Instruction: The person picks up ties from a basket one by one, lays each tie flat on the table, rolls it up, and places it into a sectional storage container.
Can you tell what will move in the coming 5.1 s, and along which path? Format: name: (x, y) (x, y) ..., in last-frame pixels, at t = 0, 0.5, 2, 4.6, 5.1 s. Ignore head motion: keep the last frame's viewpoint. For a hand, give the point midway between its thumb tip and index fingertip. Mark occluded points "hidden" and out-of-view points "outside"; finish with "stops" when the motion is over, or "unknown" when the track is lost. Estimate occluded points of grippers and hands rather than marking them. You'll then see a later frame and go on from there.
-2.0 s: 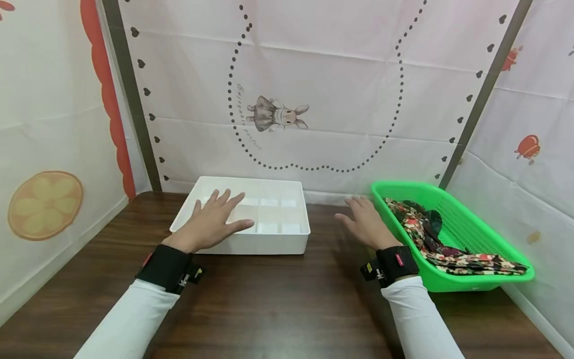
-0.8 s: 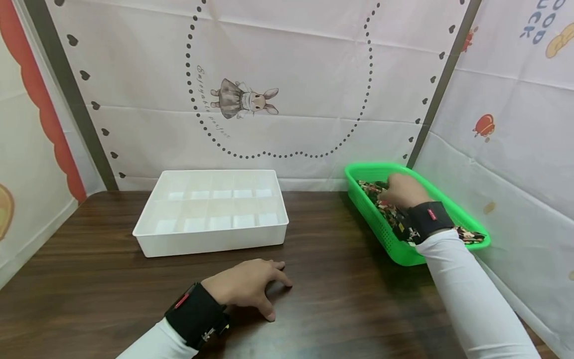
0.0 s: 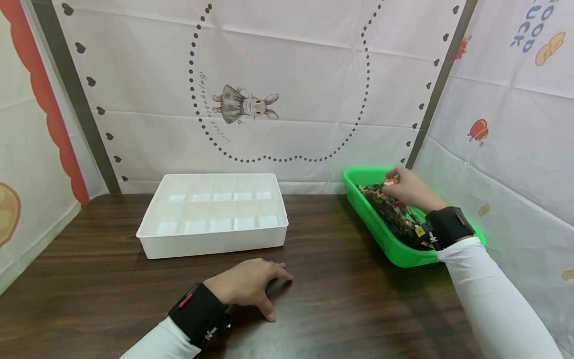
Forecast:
colorful patterned tie: (396, 213) (363, 224) (326, 280) (296, 290) (270, 288)
left hand: (273, 297) (277, 254) (183, 268) (117, 277) (109, 273)
right hand: (371, 181) (316, 174) (362, 267) unknown

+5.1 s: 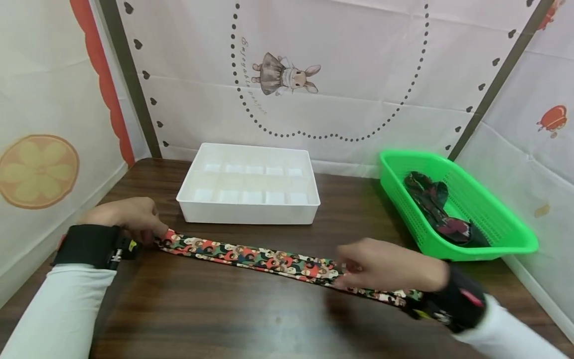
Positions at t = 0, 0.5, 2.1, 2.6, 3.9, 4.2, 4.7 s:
colorful patterned tie: (300, 266) (334, 276) (332, 279) (340, 281) (348, 282) (351, 281) (354, 282)
left hand: (152, 234) (154, 244) (163, 246) (167, 249) (179, 251) (184, 251) (191, 255)
right hand: (325, 277) (179, 247) (170, 241) (169, 243) (176, 248) (183, 247) (192, 249)

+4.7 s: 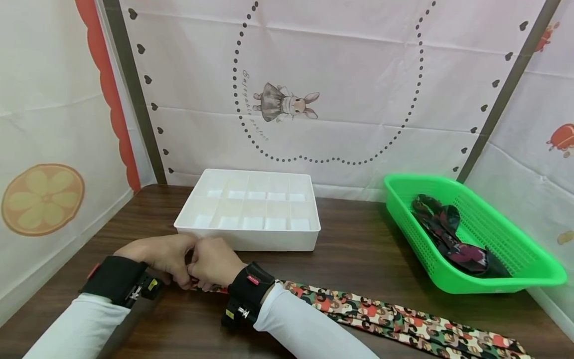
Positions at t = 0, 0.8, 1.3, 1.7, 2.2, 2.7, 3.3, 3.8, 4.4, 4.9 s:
colorful patterned tie: (359, 312) (367, 314) (366, 314) (370, 317) (369, 317) (370, 318) (374, 318) (375, 318) (382, 320) (383, 319)
left hand: (186, 280) (192, 275) (193, 276) (193, 275) (194, 277) (197, 274) (202, 275) (208, 277) (217, 278) (222, 276)
right hand: (188, 272) (191, 270) (195, 270) (190, 264) (191, 270) (197, 270) (204, 274) (211, 276) (222, 273) (227, 276)

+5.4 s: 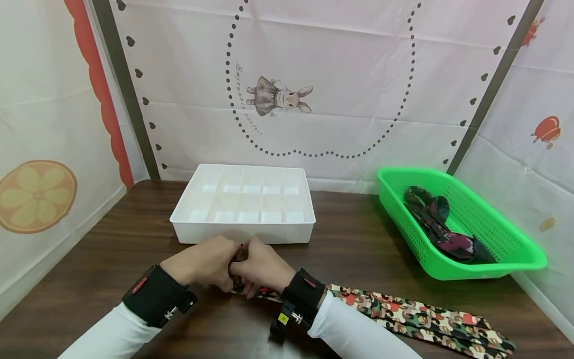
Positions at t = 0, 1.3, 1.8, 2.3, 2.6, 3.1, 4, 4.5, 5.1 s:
colorful patterned tie: (377, 308) (378, 303) (373, 303) (375, 303) (374, 302) (384, 301) (312, 294) (363, 293) (305, 290)
left hand: (223, 276) (226, 277) (230, 279) (238, 279) (236, 280) (243, 278) (248, 275) (244, 278) (245, 273)
right hand: (224, 271) (227, 264) (230, 263) (239, 258) (236, 261) (247, 263) (249, 263) (243, 258) (251, 259)

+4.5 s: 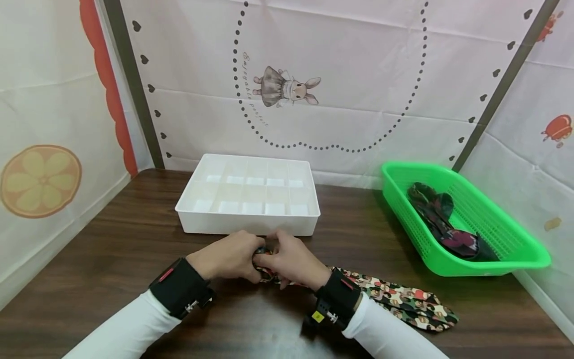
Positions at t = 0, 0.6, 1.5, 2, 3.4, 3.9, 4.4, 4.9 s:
colorful patterned tie: (366, 287) (309, 283) (300, 280) (295, 282) (292, 278) (299, 282) (301, 277) (308, 282)
left hand: (249, 269) (250, 265) (253, 266) (253, 267) (274, 272) (280, 271) (280, 272) (287, 272)
right hand: (248, 250) (256, 251) (256, 251) (251, 252) (277, 255) (275, 259) (282, 256) (285, 258)

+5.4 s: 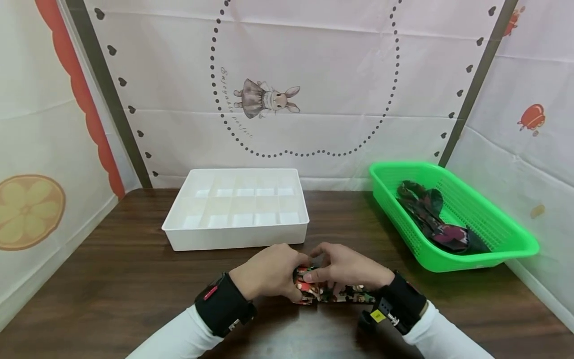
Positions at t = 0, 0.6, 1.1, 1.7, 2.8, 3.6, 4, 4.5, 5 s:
colorful patterned tie: (309, 285) (318, 287) (315, 289) (316, 285) (330, 279) (329, 278) (328, 283) (329, 273) (323, 276)
left hand: (291, 286) (301, 281) (289, 286) (304, 278) (312, 275) (309, 273) (305, 278) (315, 269) (305, 274)
right hand: (294, 264) (302, 266) (294, 260) (304, 268) (316, 259) (316, 260) (310, 253) (318, 255) (307, 249)

